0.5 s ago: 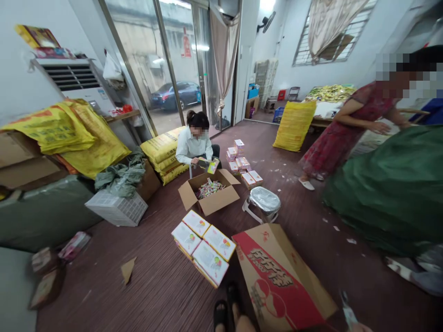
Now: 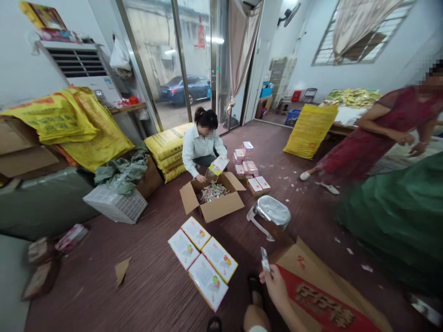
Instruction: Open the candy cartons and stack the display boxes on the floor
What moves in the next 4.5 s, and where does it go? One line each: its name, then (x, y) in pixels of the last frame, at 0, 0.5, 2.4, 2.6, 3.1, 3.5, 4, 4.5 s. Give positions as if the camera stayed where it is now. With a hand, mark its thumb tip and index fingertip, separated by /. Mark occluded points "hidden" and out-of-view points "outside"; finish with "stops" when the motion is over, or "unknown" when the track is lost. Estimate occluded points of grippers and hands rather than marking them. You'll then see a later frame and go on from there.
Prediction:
small silver utility knife: (265, 260) (234, 224) hidden hidden hidden hidden (207, 231) hidden
right hand: (265, 266)/(265, 270) (234, 227)/(233, 230) (209, 239)/(209, 240) (210, 236)/(211, 237) (212, 232)/(212, 234) (213, 235)/(214, 237) (211, 232)/(211, 234) (204, 227)/(205, 230)

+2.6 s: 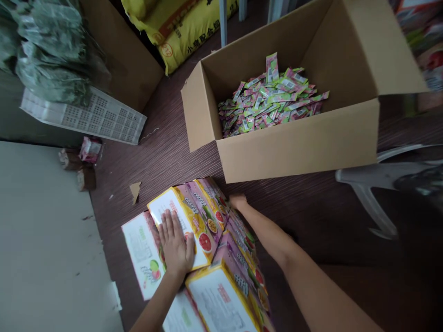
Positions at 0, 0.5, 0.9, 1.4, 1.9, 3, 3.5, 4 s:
left hand: (188, 232)/(173, 214) (189, 232)/(171, 214) (188, 234)/(170, 216) (187, 236)/(168, 218) (183, 235)/(168, 217) (241, 307)/(225, 284) unknown
right hand: (228, 204)/(229, 203) (229, 210)/(230, 209) (229, 226)/(231, 225) (219, 235)/(221, 231) (199, 225)/(204, 227) (247, 221)/(246, 220) (251, 228)/(251, 227) (258, 243)/(258, 241)

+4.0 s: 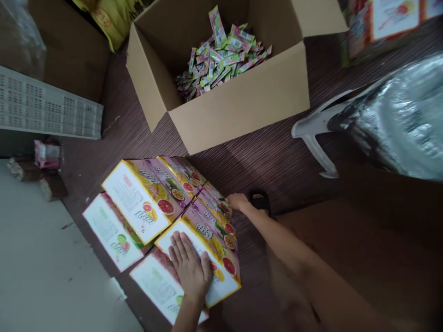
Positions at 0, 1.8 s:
right hand: (228, 204)/(229, 204) (243, 247)/(246, 245)

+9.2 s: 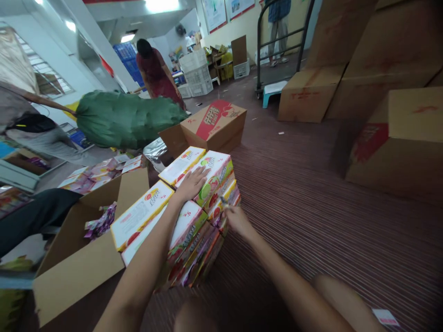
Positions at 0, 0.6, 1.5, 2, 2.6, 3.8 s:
small silver utility knife: (226, 204) (225, 249) (210, 275) hidden hidden (186, 255)
left hand: (207, 176)/(210, 168) (179, 216)/(183, 199) (180, 215)/(185, 198) (180, 215)/(184, 198) (179, 215)/(183, 198) (178, 217)/(180, 200)
right hand: (224, 207)/(223, 216) (223, 255)/(220, 259) (210, 279)/(207, 284) unknown

